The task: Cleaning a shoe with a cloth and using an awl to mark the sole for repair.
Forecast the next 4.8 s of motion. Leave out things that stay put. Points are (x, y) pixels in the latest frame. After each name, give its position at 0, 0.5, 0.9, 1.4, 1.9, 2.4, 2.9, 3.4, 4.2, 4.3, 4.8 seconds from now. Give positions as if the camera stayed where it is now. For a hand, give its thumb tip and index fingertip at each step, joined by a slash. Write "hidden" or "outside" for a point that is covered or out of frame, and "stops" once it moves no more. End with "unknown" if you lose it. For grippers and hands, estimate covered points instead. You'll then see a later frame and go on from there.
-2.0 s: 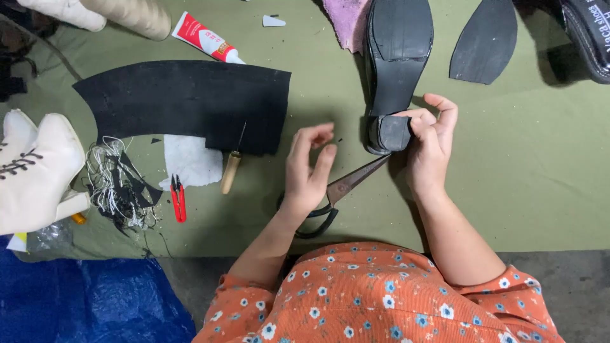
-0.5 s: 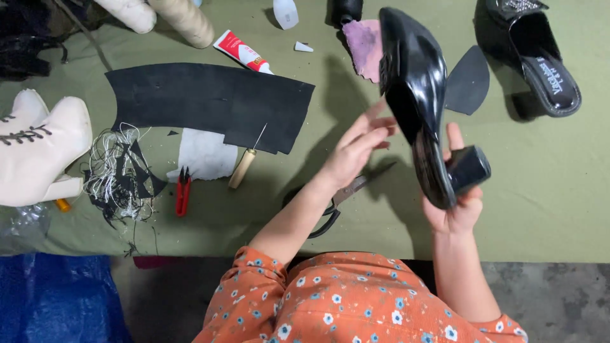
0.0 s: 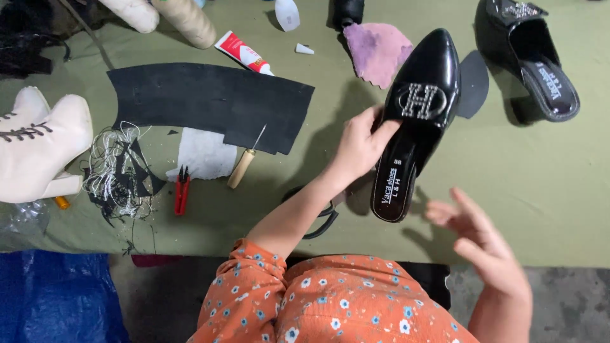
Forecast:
black heeled mule shoe: (415, 124) (418, 141) (415, 141) (415, 142) (420, 142) (416, 138) (414, 132) (410, 129) (410, 134) (409, 132) (410, 144)
left hand: (396, 120)/(396, 122) (411, 128)/(391, 113) (427, 119)/(396, 76) (431, 116)/(394, 77) (435, 173)/(415, 118) (449, 226)/(424, 155) (458, 203)/(428, 141) (451, 202)/(429, 141) (452, 230)/(427, 153) (455, 223)/(431, 147) (373, 86)/(390, 63)
right hand: (459, 242)/(455, 194) (403, 160)/(458, 112) (399, 149)/(455, 97) (407, 149)/(465, 98) (412, 147)/(468, 107) (405, 95)/(393, 86) (393, 99)/(392, 106) (397, 92)/(385, 100) (394, 93)/(384, 99) (394, 91)/(384, 96) (452, 80)/(434, 80)

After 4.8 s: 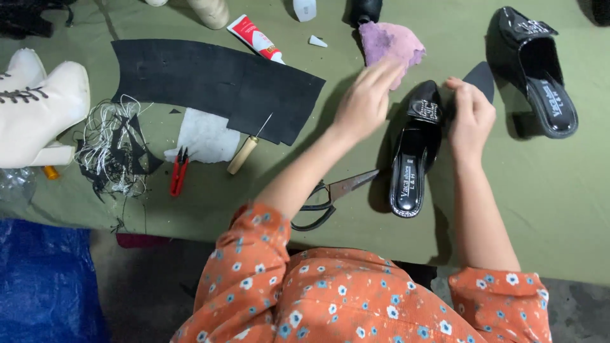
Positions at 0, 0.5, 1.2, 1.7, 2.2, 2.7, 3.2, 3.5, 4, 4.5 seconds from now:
black heeled mule shoe: (416, 147) (418, 147) (413, 147) (415, 146) (427, 149) (432, 166) (407, 171) (431, 156) (497, 138) (504, 133)
pink-purple cloth: (393, 48) (414, 62) (438, 137) (340, 140) (411, 153) (420, 127) (404, 101) (419, 116) (379, 105) (398, 144)
left hand: (384, 86)/(404, 65) (405, 58)/(417, 70) (435, 205)/(423, 150) (309, 135)/(303, 137) (427, 212)/(423, 167) (434, 131)/(453, 88) (440, 61)/(426, 97) (425, 73)/(479, 80) (384, 112)/(401, 118) (395, 124)/(412, 114)
right hand: (464, 87)/(445, 86) (421, 157)/(459, 127) (390, 196)/(406, 166) (415, 150)/(451, 117) (438, 141)/(456, 112) (435, 161)/(447, 115) (413, 148)/(420, 128) (424, 124)/(425, 122) (484, 102)/(471, 106) (509, 85)/(498, 100)

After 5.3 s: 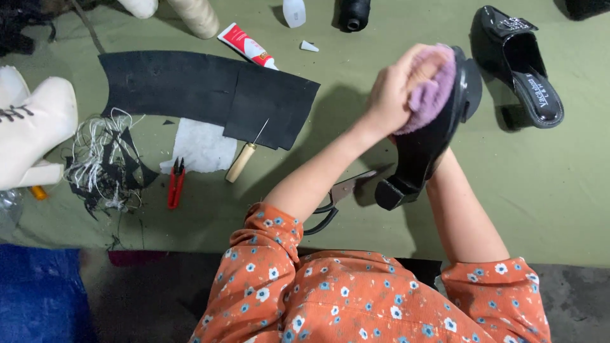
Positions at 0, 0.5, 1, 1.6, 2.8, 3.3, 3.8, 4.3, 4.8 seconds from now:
black heeled mule shoe: (431, 135) (411, 93) (451, 104) (451, 83) (444, 118) (442, 125) (452, 121) (475, 114) (464, 121)
pink-purple cloth: (429, 92) (386, 42) (410, 67) stops
wooden-handled awl: (246, 153) (246, 153) (246, 153) (256, 147) (448, 142) (464, 135) (458, 132) (413, 147) (469, 132)
left hand: (431, 65)/(442, 57) (368, 6)/(385, 8) (410, 58)/(380, 19) (251, 166)/(241, 158) (460, 178)/(453, 163) (473, 166)/(469, 156) (468, 161)/(464, 154) (419, 172)/(414, 168) (475, 159)/(476, 149)
right hand: (434, 94)/(398, 100) (439, 104)/(385, 108) (490, 116)/(431, 84) (481, 93)/(424, 78) (452, 129)/(467, 86) (445, 140)/(466, 93) (460, 131)/(474, 91) (491, 122)/(483, 93) (482, 123)/(475, 80)

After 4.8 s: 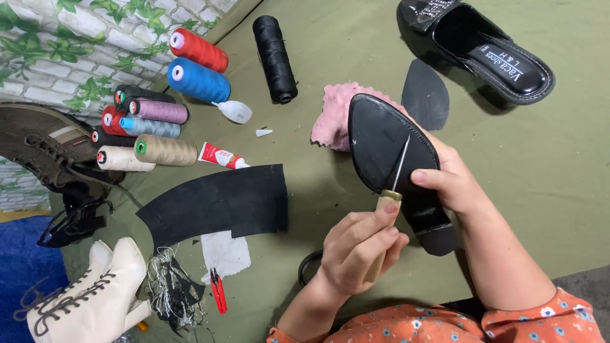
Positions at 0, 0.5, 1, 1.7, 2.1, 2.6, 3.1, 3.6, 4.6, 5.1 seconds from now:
black heeled mule shoe: (400, 170) (398, 169) (399, 166) (401, 164) (401, 163) (406, 156) (405, 161) stops
wooden-handled awl: (387, 205) (383, 198) (383, 191) (384, 184) (383, 184) (373, 202) (370, 207) (386, 197) (388, 201) (373, 215)
left hand: (402, 240)/(393, 232) (396, 231)/(391, 226) (399, 220)/(395, 212) (398, 213)/(398, 206) (396, 210)/(396, 203) (381, 227)/(379, 225) (381, 236)/(362, 236) (396, 224)/(385, 226) (400, 230)/(393, 228) (382, 241)/(372, 242)
right hand: (413, 173)/(398, 114) (408, 170)/(391, 123) (407, 165)/(393, 120) (409, 160)/(393, 117) (409, 158)/(394, 119) (413, 155)/(405, 110) (413, 162)/(404, 112) (410, 167)/(397, 116) (407, 164)/(399, 118) (407, 159)/(400, 115)

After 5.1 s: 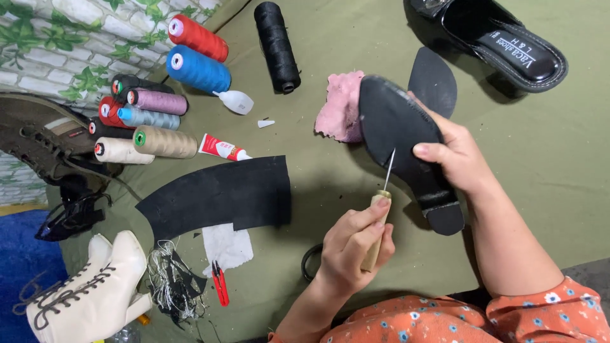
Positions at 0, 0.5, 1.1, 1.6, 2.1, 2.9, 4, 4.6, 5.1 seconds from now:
black heeled mule shoe: (408, 151) (409, 149) (410, 148) (406, 148) (411, 141) (398, 146) (395, 167) stops
wooden-handled awl: (380, 204) (395, 201) (384, 201) (374, 208) (300, 229) (340, 194) (379, 204) (381, 211) (376, 226)
left hand: (390, 230)/(380, 230) (404, 230)/(396, 227) (393, 222)/(389, 222) (382, 229)/(379, 227) (299, 257)/(277, 248) (336, 222)/(336, 221) (388, 228)/(397, 213) (380, 225)/(391, 225) (380, 239)/(387, 238)
right hand: (415, 147)/(407, 102) (416, 146)/(407, 103) (418, 138)/(406, 106) (412, 140)/(401, 103) (423, 135)/(406, 112) (413, 143)/(418, 85) (404, 163)/(395, 112) (407, 158)/(397, 110) (404, 156)/(393, 110)

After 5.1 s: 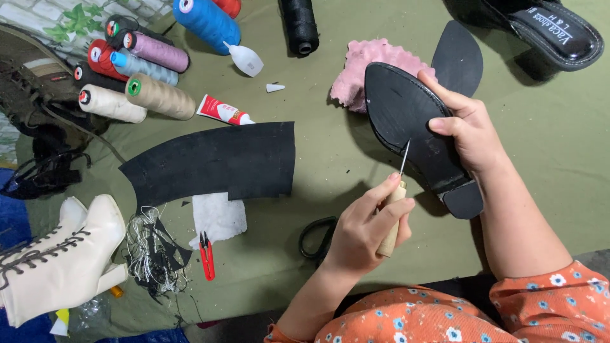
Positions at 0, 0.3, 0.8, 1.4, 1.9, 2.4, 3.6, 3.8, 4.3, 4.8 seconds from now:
black heeled mule shoe: (419, 136) (418, 138) (424, 128) (421, 137) (416, 140) (411, 145) (423, 127) (423, 131) (423, 135) (419, 136)
wooden-handled awl: (397, 192) (396, 193) (408, 186) (428, 166) (425, 168) (411, 173) (414, 195) (427, 172) (432, 171) (420, 185)
left hand: (400, 208)/(410, 204) (400, 206)/(410, 204) (412, 205)/(425, 194) (430, 188)/(446, 175) (433, 187)/(445, 175) (418, 187)/(426, 178) (423, 220)/(433, 205) (433, 193)/(447, 180) (435, 192)/(453, 181) (429, 201)/(437, 190)
right hand: (431, 124)/(423, 77) (428, 123)/(416, 77) (440, 124)/(434, 68) (436, 128)/(426, 76) (429, 135)/(421, 82) (417, 131)/(405, 87) (445, 117)/(434, 63) (443, 126)/(432, 70) (442, 126)/(431, 74) (435, 124)/(426, 77)

